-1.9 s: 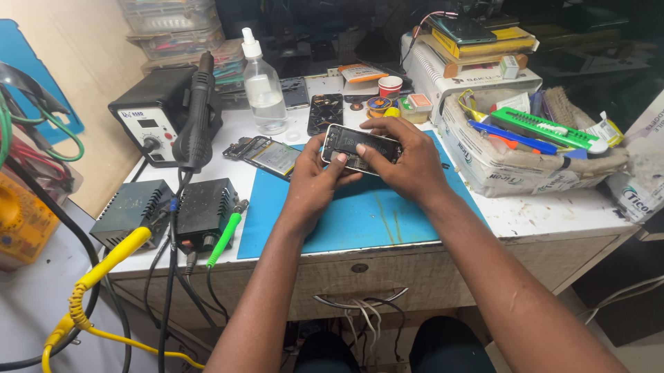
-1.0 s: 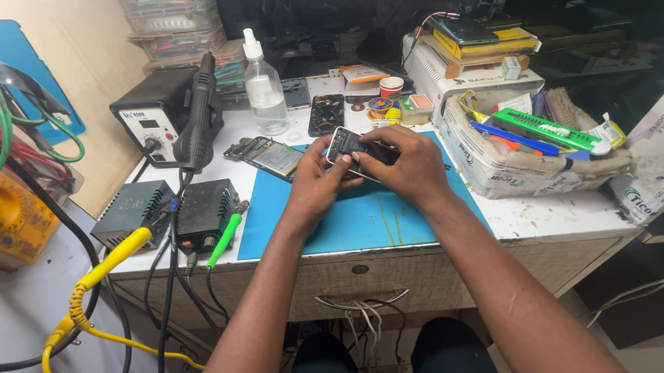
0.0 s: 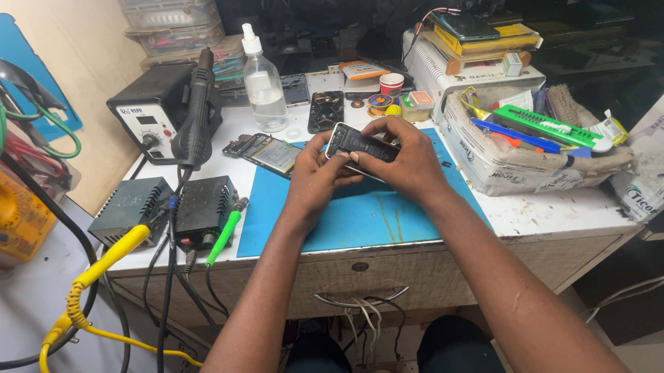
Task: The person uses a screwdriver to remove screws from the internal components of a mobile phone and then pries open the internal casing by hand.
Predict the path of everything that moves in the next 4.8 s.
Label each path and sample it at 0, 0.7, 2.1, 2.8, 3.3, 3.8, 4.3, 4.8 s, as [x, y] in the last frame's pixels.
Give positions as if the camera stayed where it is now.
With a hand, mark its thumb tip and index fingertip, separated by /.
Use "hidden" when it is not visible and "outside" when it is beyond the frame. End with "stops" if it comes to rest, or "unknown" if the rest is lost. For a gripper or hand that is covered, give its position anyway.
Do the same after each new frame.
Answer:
opened white phone with exposed battery: [363, 151] [354, 148] [362, 143] [354, 130] [354, 130] [356, 129] [353, 135] [342, 149]
left hand: [346, 152]/[344, 134] [337, 148]/[332, 130] [348, 152]/[351, 148] [346, 150]/[345, 139] [346, 149]/[344, 138] [347, 149]/[344, 140] [345, 149]/[341, 153] [339, 134]/[330, 141]
right hand: [357, 158]/[368, 131] [367, 140]/[374, 128] [384, 124]/[400, 101] [363, 150]/[363, 131] [363, 149]/[359, 127] [364, 149]/[363, 131] [364, 149]/[365, 124] [357, 161]/[355, 130]

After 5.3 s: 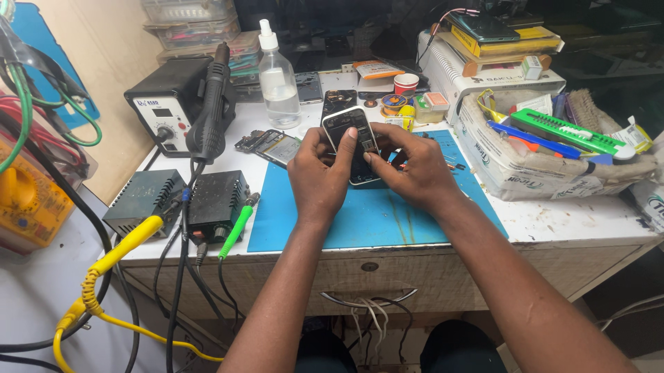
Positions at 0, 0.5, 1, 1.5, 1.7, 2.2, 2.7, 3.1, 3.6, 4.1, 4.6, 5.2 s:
opened white phone with exposed battery: [353, 146] [349, 150] [348, 153] [347, 154] [350, 152] [350, 153] [400, 110] [367, 194] stops
red precision screwdriver: [404, 167] [404, 167] [404, 167] [404, 167] [404, 167] [404, 167] [404, 167] [394, 161] [381, 152] [367, 143] [368, 146] [359, 147]
white and green handled hand tool: hidden [456, 192] [456, 192] [456, 192] [456, 192] [456, 192] [456, 192] [456, 192] [447, 176] [439, 162] [429, 148] [420, 133]
left hand: [353, 131]/[342, 140] [347, 133]/[334, 131] [344, 134]/[332, 130] [345, 133]/[335, 130] [346, 135]/[335, 134] [346, 132]/[333, 137] [277, 123]/[304, 142] [280, 127]/[317, 147] [309, 127]/[327, 150] [384, 222]/[343, 167] [383, 219]/[342, 163] [384, 218]/[338, 155]
right hand: [370, 160]/[367, 127] [365, 163]/[364, 136] [362, 167]/[362, 133] [363, 165]/[362, 136] [363, 166]/[363, 136] [368, 163]/[365, 138] [411, 123]/[421, 98] [366, 180]/[355, 173] [386, 166]/[399, 160] [370, 143]/[372, 139] [364, 155]/[366, 149] [355, 157]/[359, 150]

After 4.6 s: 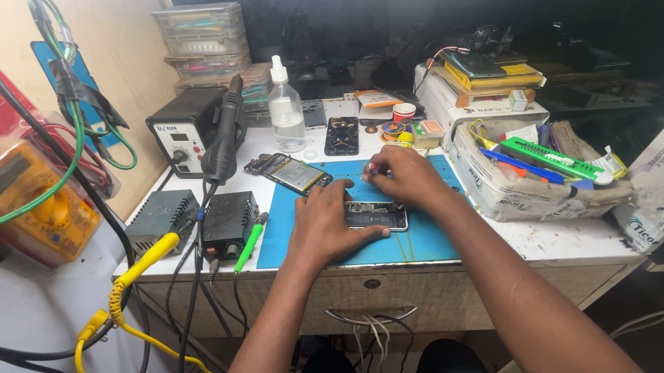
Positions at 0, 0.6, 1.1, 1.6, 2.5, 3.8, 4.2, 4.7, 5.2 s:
red precision screwdriver: [372, 169] [364, 171] [397, 166] [409, 188] [411, 204] [405, 206] [409, 199] [420, 191] [416, 198]
white and green handled hand tool: [429, 172] [420, 159] [411, 201] [409, 174] stops
left hand: [387, 237]/[349, 184] [388, 236]/[345, 177] [386, 237]/[345, 176] [383, 236]/[359, 204] stops
right hand: [368, 178]/[370, 172] [360, 179]/[363, 173] [391, 178]/[398, 171] [400, 196]/[402, 192] [395, 213]/[396, 202] [393, 207]/[386, 203] [392, 209]/[392, 201] [407, 198]/[401, 195] [402, 208]/[399, 202]

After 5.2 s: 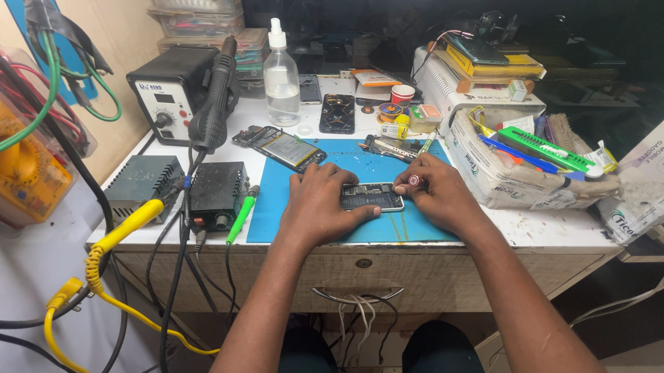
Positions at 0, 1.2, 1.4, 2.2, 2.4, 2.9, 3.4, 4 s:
red precision screwdriver: [414, 181] [459, 139] [447, 146] [422, 155] [426, 153] [432, 151] stops
left hand: [377, 217]/[353, 186] [378, 216]/[353, 186] [377, 216]/[353, 187] [379, 216]/[354, 185] [378, 213]/[354, 183] [396, 195]/[383, 182] [396, 195]/[389, 189] [400, 196]/[388, 191]
right hand: [399, 191]/[396, 185] [459, 139]/[446, 130] [444, 137]/[472, 123] [413, 146]/[439, 130] [420, 144]/[449, 128] [425, 143]/[458, 128] stops

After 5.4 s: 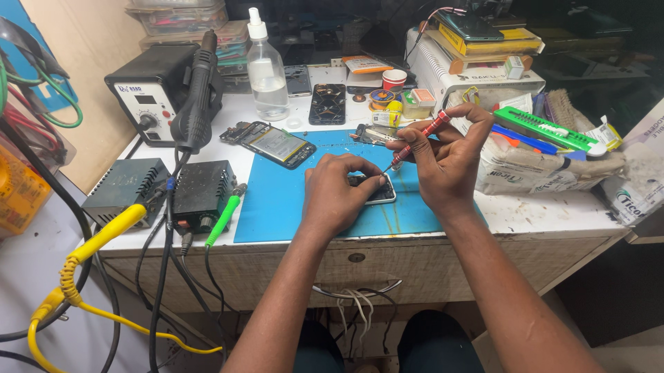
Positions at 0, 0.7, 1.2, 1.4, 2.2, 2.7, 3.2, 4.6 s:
red precision screwdriver: [417, 140] [417, 140] [406, 137] [407, 137] [434, 132] [412, 146] [408, 147] [400, 148]
left hand: [384, 182]/[377, 178] [384, 183]/[378, 179] [382, 181]/[377, 178] [384, 183]/[378, 176] [377, 208]/[355, 164] [377, 207]/[355, 170] [380, 206]/[356, 168] [379, 205]/[353, 174]
right hand: [411, 130]/[447, 115] [407, 132]/[444, 114] [401, 139]/[429, 107] [401, 139]/[430, 108] [427, 132]/[465, 107] [402, 151]/[428, 125] [400, 152]/[424, 126] [384, 156]/[410, 124]

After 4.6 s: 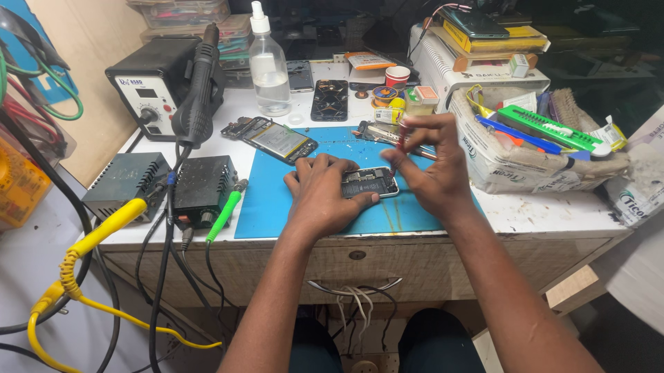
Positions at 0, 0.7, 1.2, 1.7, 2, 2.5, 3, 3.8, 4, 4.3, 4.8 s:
red precision screwdriver: [400, 145] [398, 143] [408, 120] [372, 114] [369, 117] [367, 121] [412, 126] [421, 144] [419, 145] stops
left hand: [379, 203]/[354, 172] [378, 202]/[354, 171] [302, 143]/[306, 149] [295, 136]/[310, 147] [297, 137]/[312, 146] [296, 137]/[312, 147] [371, 180]/[343, 157] [383, 205]/[356, 174] stops
right hand: [384, 153]/[411, 121] [393, 150]/[411, 122] [402, 119]/[436, 98] [366, 109]/[391, 91] [362, 114]/[385, 94] [361, 117]/[383, 96] [409, 123]/[438, 105] [422, 139]/[447, 121] [420, 141]/[445, 122] [418, 141]/[444, 123] [414, 141]/[440, 123]

